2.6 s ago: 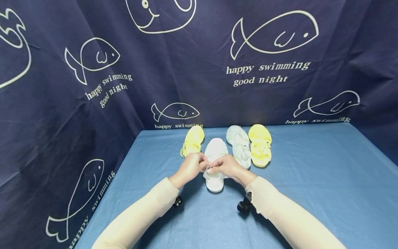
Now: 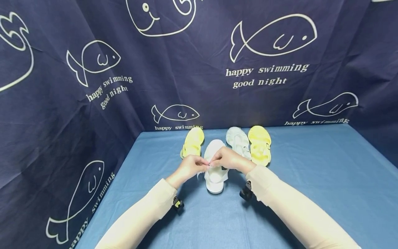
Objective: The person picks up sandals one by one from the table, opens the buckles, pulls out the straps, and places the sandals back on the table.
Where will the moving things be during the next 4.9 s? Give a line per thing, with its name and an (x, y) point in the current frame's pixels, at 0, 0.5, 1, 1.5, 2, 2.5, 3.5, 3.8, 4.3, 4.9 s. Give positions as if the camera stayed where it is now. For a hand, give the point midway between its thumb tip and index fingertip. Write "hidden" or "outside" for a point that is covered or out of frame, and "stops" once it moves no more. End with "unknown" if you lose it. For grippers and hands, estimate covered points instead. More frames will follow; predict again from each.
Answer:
right hand: (214, 166) (213, 164) (215, 164) (217, 162) (216, 163) (215, 163) (229, 152) (228, 147) (223, 149) (224, 147)

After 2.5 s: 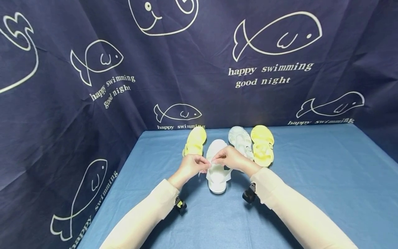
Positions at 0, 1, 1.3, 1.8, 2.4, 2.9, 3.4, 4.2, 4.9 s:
left hand: (214, 166) (211, 165) (211, 166) (212, 167) (212, 168) (210, 165) (209, 170) (213, 181) (213, 177)
right hand: (217, 162) (231, 151) (230, 146) (226, 149) (226, 147) (226, 148) (236, 160) (229, 182) (226, 178)

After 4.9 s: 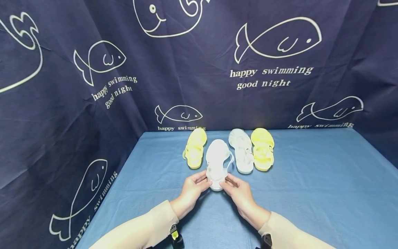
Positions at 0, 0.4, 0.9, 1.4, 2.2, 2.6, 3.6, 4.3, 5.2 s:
white sandal: (217, 165) (217, 161) (217, 156) (216, 151) stops
left hand: (213, 177) (214, 173) (214, 167) (213, 162) (214, 162) (213, 160) (224, 151) (238, 152) (243, 157)
right hand: (227, 179) (227, 174) (227, 168) (226, 163) (226, 163) (227, 162) (234, 147) (251, 145) (257, 155)

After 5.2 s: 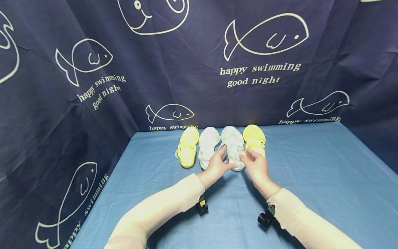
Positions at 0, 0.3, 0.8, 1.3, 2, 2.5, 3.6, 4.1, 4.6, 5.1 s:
white sandal: (234, 148) (234, 148) (234, 148) (235, 151) (236, 158) (237, 164) (237, 173) stops
left hand: (235, 155) (237, 155) (237, 159) (236, 162) (236, 169) (237, 177) (235, 187) (236, 166) (251, 170) (248, 177)
right hand: (248, 152) (248, 154) (248, 155) (249, 158) (249, 168) (250, 175) (251, 187) stops

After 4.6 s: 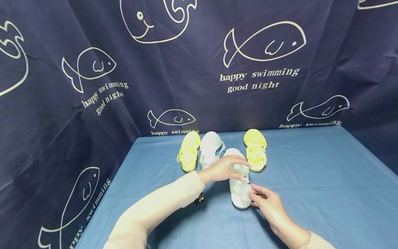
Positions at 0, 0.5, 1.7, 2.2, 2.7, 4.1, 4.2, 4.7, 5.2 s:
left hand: (252, 174) (249, 181) stops

